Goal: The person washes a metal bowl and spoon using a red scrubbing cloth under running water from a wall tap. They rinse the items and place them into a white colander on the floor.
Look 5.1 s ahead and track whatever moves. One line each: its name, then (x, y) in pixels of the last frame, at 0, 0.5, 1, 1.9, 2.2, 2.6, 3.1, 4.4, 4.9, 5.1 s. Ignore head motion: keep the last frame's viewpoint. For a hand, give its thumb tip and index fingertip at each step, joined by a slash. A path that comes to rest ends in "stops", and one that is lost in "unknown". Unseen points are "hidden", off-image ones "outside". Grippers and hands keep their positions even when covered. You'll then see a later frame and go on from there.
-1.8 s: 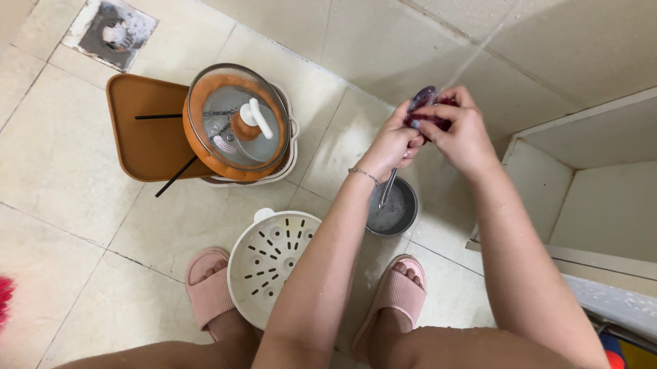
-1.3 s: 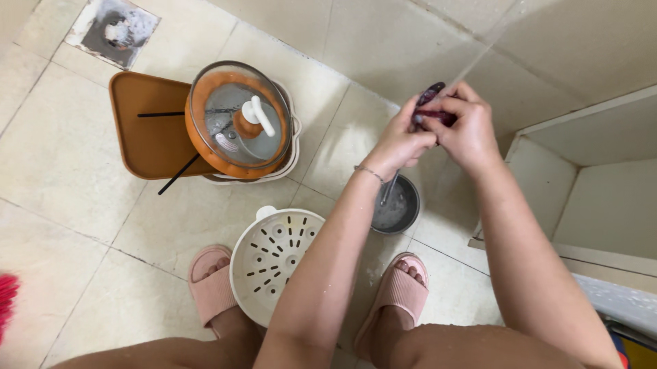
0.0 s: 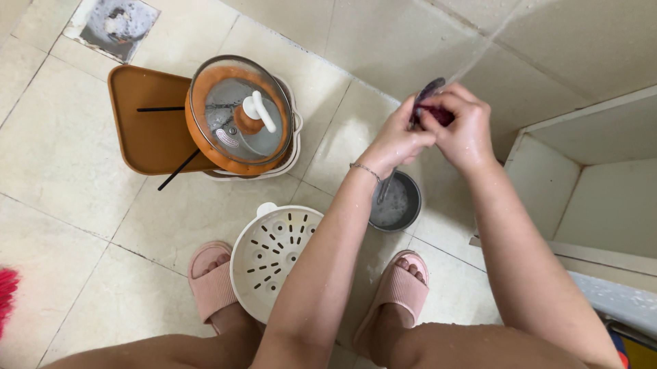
metal spoon: (414, 121) (418, 132) (417, 127) (423, 118) (425, 116) (418, 103) (414, 105) (425, 121) (414, 116) (414, 115)
red scrubbing cloth: (438, 115) (467, 106) (442, 120) (450, 115) (448, 120) (425, 130) (421, 133) (444, 155) (384, 193) (388, 191)
left hand: (436, 138)/(436, 104) (437, 142)/(435, 113) (424, 123)/(430, 111) (422, 104)/(421, 105) (420, 112)/(425, 106) (412, 97)/(413, 103) (407, 101)/(404, 98) (422, 115)/(424, 109) (409, 117)/(415, 116) (405, 119)/(415, 114)
right hand: (426, 115)/(428, 103) (474, 87)/(476, 82) (440, 99)/(442, 93) (447, 90)/(453, 93) (451, 88)/(452, 90) (429, 98)/(425, 108) (428, 98)/(420, 107) (458, 120)/(451, 128) (386, 202)/(377, 187) (384, 201)/(383, 194)

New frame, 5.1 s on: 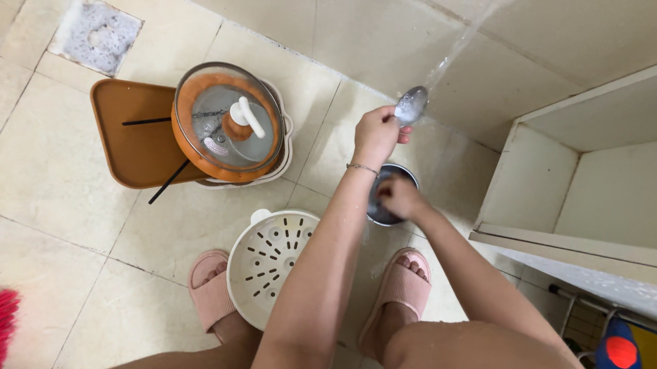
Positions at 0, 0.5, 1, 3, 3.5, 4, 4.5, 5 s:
metal spoon: (403, 114) (369, 117) (356, 148) (396, 102) (377, 106) (356, 148) (360, 143) (362, 165)
red scrubbing cloth: (384, 192) (396, 189) hidden (433, 119) (433, 119) hidden hidden hidden
small metal bowl: (390, 195) (401, 176) (399, 120) (437, 140) (419, 136) (401, 142) (399, 149) (403, 153)
left hand: (395, 119)/(405, 112) (373, 120)/(363, 120) (386, 114)/(355, 107) (413, 90)/(404, 88) (393, 94)/(386, 92) (371, 112)/(361, 103) (373, 130)/(365, 123) (374, 136)/(368, 132)
right hand: (380, 201)/(379, 195) (392, 210)/(386, 198) (391, 164)/(393, 151) unknown

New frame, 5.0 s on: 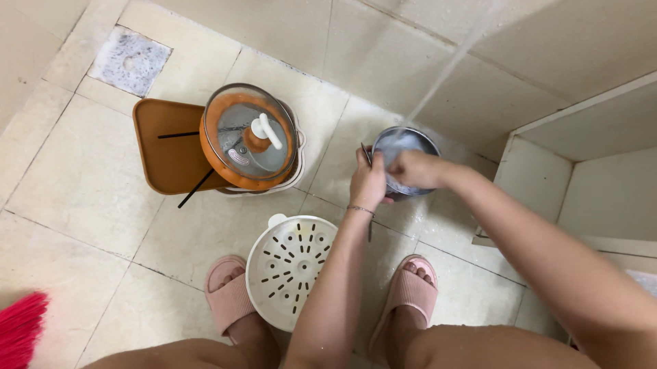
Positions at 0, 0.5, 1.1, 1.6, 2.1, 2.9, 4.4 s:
metal spoon: (368, 176) (376, 156) (366, 167) (366, 134) (350, 190) (371, 173) (370, 153)
red scrubbing cloth: hidden (410, 186) hidden hidden hidden (406, 145) hidden
small metal bowl: (404, 162) (413, 160) (423, 147) (413, 144) (389, 143) (389, 153) (403, 126)
left hand: (378, 150)/(373, 147) (388, 147)/(383, 146) (398, 124)/(380, 124) (364, 131)/(360, 125) (349, 129)/(357, 144) (379, 144)/(382, 144) (356, 123)/(363, 122)
right hand: (395, 179)/(392, 179) (392, 173)/(388, 180) (456, 130)/(435, 127) (452, 124)/(425, 124) (429, 126)/(400, 126) (411, 134)/(416, 130) (444, 130)/(414, 125)

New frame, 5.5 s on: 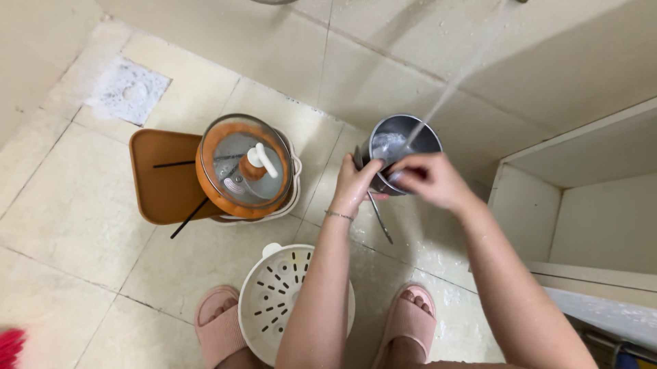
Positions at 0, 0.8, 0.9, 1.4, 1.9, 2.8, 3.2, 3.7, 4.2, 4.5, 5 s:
metal spoon: (371, 195) (397, 217) (400, 220) (381, 213) (374, 214) (373, 217) (378, 222) (375, 220) (378, 220) (369, 214) (379, 220)
red scrubbing cloth: hidden (415, 151) (413, 162) (395, 187) (392, 190) (375, 154) (381, 153) (389, 152) (381, 155) (385, 150) (392, 143)
small metal bowl: (404, 153) (408, 173) (414, 174) (397, 171) (398, 171) (384, 166) (390, 174) (392, 166) (394, 167) (387, 169) (400, 177)
left hand: (380, 160)/(368, 158) (405, 187)/(389, 177) (409, 189)/(394, 180) (384, 175)/(370, 178) (381, 176)/(367, 179) (372, 174)/(361, 180) (370, 177)/(361, 185) (377, 177)/(361, 178) (382, 179)/(367, 181) (366, 175)/(358, 182) (384, 181)/(370, 186)
right hand: (399, 174)/(396, 169) (414, 153)/(419, 143) (414, 165)/(417, 162) (398, 190)/(393, 185) (383, 177)/(375, 176) (372, 160)/(377, 149) (390, 186)/(396, 186) (395, 142)/(396, 138) (385, 160)/(384, 147) (382, 188)/(382, 184) (391, 157)/(398, 129)

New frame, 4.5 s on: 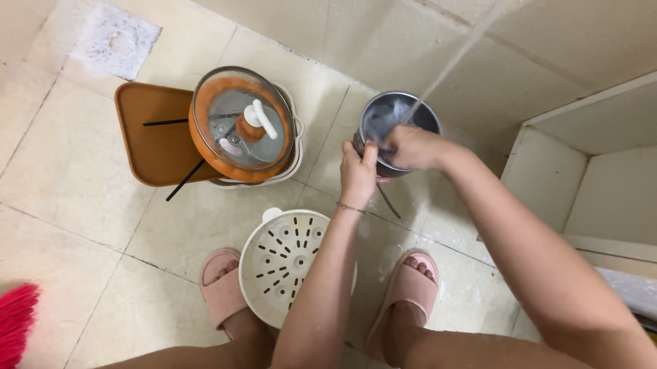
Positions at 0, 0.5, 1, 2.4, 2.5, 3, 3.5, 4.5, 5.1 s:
metal spoon: (377, 182) (387, 190) (379, 188) (379, 193) (381, 195) (378, 193) (383, 196) (392, 192) (383, 147)
red scrubbing cloth: (398, 111) (406, 102) (435, 93) (398, 142) hidden hidden hidden (394, 146) hidden
small metal bowl: (398, 133) (413, 142) (407, 137) (397, 144) (399, 145) (395, 147) (403, 148) (412, 137) (396, 135)
left hand: (375, 139)/(365, 147) (394, 147)/(378, 152) (381, 141)/(369, 150) (379, 149)/(367, 156) (379, 149)/(367, 155) (372, 149)/(366, 159) (381, 151)/(369, 158) (387, 145)/(373, 150) (403, 143)/(374, 141)
right hand: (392, 154)/(392, 150) (404, 119)/(414, 85) (441, 93)/(442, 63) (406, 162)/(392, 154) (412, 174)/(411, 169) (392, 176)/(391, 172) (406, 166)/(411, 162) (390, 149)/(394, 129) (414, 106)/(387, 118)

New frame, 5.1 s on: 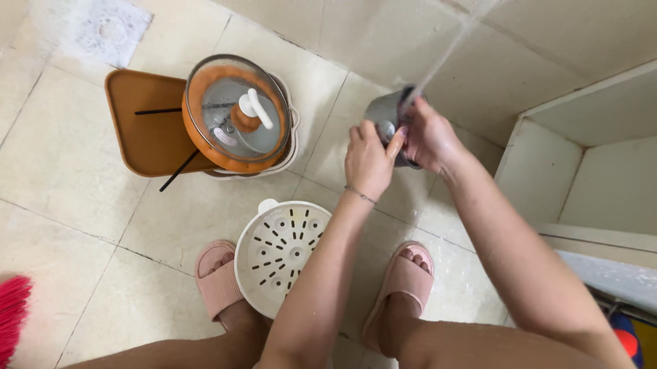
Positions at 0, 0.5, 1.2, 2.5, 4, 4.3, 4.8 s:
metal spoon: (382, 138) (370, 143) (367, 174) hidden (378, 158) (373, 162) (368, 156)
red scrubbing cloth: hidden hidden hidden (389, 106) (455, 119) (396, 148) (384, 133)
small metal bowl: (395, 126) (418, 125) (391, 124) (374, 138) (425, 117) (402, 122) (391, 114)
left hand: (402, 134)/(373, 132) (399, 102)/(394, 107) (344, 110)/(362, 112) (380, 128)/(376, 111) (387, 114)/(382, 126) (383, 118)/(374, 125) (358, 116)/(356, 129)
right hand: (413, 96)/(386, 108) (444, 100)/(422, 100) (438, 110)/(414, 103) (383, 136)/(377, 112) (439, 122)/(437, 111) (389, 164)/(392, 142) (397, 142)/(379, 132)

